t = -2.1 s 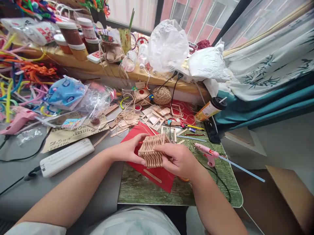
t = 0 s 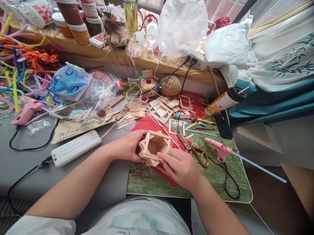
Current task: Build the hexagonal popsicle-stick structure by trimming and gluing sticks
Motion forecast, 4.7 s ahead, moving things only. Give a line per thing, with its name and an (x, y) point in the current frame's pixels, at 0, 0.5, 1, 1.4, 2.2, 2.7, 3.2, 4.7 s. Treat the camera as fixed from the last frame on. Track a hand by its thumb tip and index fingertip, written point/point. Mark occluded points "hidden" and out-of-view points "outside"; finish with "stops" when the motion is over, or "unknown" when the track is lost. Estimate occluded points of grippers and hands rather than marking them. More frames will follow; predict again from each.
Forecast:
stacked popsicle-stick structure: (155, 148) (154, 148) (158, 147) (158, 148) (156, 147) (157, 148) (158, 147) (163, 148)
piece of jute twine: (153, 157) (154, 157) (160, 157) (160, 158) (157, 158) (159, 158) (159, 158) (166, 157)
left hand: (146, 163)/(154, 136) (143, 166)/(152, 135) (148, 157)/(152, 156) (148, 157)/(150, 157) (147, 161)/(148, 154) (146, 162)/(151, 153) (147, 161)/(152, 155) (159, 156)/(172, 132)
right hand: (164, 160)/(157, 156) (168, 162)/(163, 158) (169, 161)/(167, 159) (169, 163)/(169, 163) (169, 163)/(169, 162) (171, 163)/(171, 160) (170, 162)/(168, 160) (172, 162)/(168, 160)

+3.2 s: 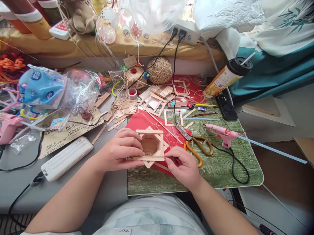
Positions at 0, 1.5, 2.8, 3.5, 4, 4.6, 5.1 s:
stacked popsicle-stick structure: (151, 146) (157, 145) (156, 141) (158, 144) (156, 142) stops
piece of jute twine: (154, 157) (162, 155) (159, 148) stops
left hand: (141, 163)/(145, 156) (154, 155)/(165, 126) (148, 152)/(146, 116) (150, 156)/(148, 120) (149, 154)/(146, 118) stops
right hand: (167, 159)/(164, 157) (169, 159)/(164, 157) (172, 153)/(169, 153) (171, 154)/(172, 156) (171, 155)/(171, 155) (176, 153)/(174, 153) (175, 154)/(174, 154)

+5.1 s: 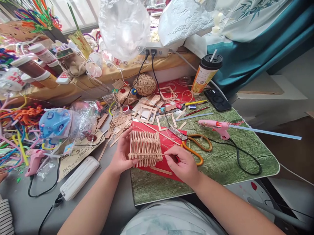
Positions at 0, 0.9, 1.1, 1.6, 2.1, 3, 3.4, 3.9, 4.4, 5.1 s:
stacked popsicle-stick structure: (145, 148) (145, 146) (147, 146) (145, 146) (146, 146) (142, 146) (133, 142) (133, 148) (135, 151) (135, 148)
piece of jute twine: (152, 154) hidden hidden hidden hidden (163, 144) (156, 147) (153, 149) (153, 148) (138, 154)
left hand: (139, 160)/(134, 129) (137, 151)/(132, 132) (138, 151)/(134, 132) (134, 147)/(133, 130) (138, 148)/(133, 130) (134, 147)/(132, 129) (132, 153)/(122, 122) (131, 158)/(126, 126) (136, 160)/(138, 131) (137, 158)/(139, 132)
right hand: (168, 157)/(166, 157) (160, 161)/(161, 142) (162, 160)/(163, 142) (162, 160)/(161, 147) (162, 160)/(160, 146) (173, 148)/(171, 148) (166, 149)/(163, 151) (163, 151)/(161, 153) (165, 150)/(163, 152) (144, 155)/(140, 153)

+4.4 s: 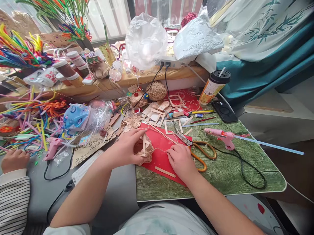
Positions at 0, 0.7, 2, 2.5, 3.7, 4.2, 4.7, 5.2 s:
piece of jute twine: (159, 149) (148, 152) (143, 155) (142, 157) (144, 159) (145, 159) (146, 158) (150, 159)
left hand: (143, 157)/(148, 131) (144, 156)/(149, 132) (128, 159)/(129, 156) (129, 160)/(129, 157) (129, 161)/(128, 158) (131, 164)/(129, 158) (133, 162)/(133, 152) (137, 165)/(136, 151)
right hand: (170, 153)/(168, 154) (152, 153)/(148, 151) (157, 156)/(151, 151) (153, 158)/(145, 153) (158, 159)/(150, 154) (159, 159)/(154, 155) stops

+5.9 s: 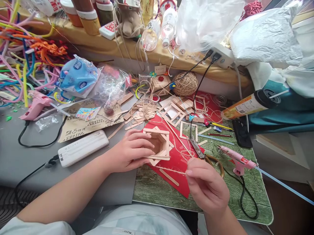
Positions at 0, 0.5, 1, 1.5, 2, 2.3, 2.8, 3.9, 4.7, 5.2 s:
stacked popsicle-stick structure: (158, 145) (154, 146) (152, 146) (151, 148) (154, 146) (154, 147) (150, 138) (153, 142) stops
piece of jute twine: (169, 170) (151, 160) (142, 160) (151, 166) (168, 185) (163, 182) (163, 182) (168, 165) (144, 164) (155, 162)
left hand: (147, 160)/(154, 155) (147, 167)/(153, 155) (147, 163)/(152, 156) (144, 165)/(151, 152) (146, 161)/(147, 128) (144, 161)/(147, 130) (144, 155)/(134, 118) (146, 158)/(144, 122) stops
right hand: (188, 178)/(186, 175) (166, 162)/(160, 161) (155, 158)/(152, 155) (180, 159)/(184, 156) (225, 196)/(218, 198) (195, 164)/(190, 157) (167, 154)/(169, 146) (190, 156)/(190, 155) (164, 140)/(164, 134) (183, 151)/(182, 147)

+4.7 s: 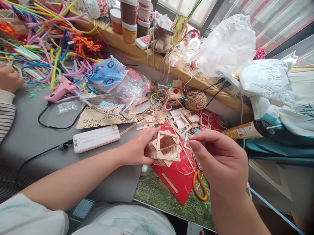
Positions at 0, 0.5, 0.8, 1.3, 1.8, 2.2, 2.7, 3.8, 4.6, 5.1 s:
stacked popsicle-stick structure: (164, 147) (163, 146) (164, 146) (162, 146) (162, 145) (161, 144) (175, 148) hidden (171, 145) (171, 141)
piece of jute twine: (183, 158) (185, 159) (187, 159) (184, 157) (182, 160) (176, 157) (173, 156) (188, 165) (186, 167) (193, 158)
left hand: (153, 160)/(162, 128) (153, 158)/(160, 127) (153, 158)/(161, 127) (152, 157)/(160, 126) (152, 157)/(157, 125) (153, 155)/(157, 125) (169, 167)/(186, 131) unknown
right hand: (190, 143)/(192, 139) (202, 156)/(202, 153) (204, 154)/(204, 151) (198, 150)/(197, 150) (185, 157)/(183, 158) (178, 159)/(176, 160) (175, 159)/(172, 159) (193, 160)/(186, 158) (191, 159)/(184, 157) (196, 163)/(191, 156)

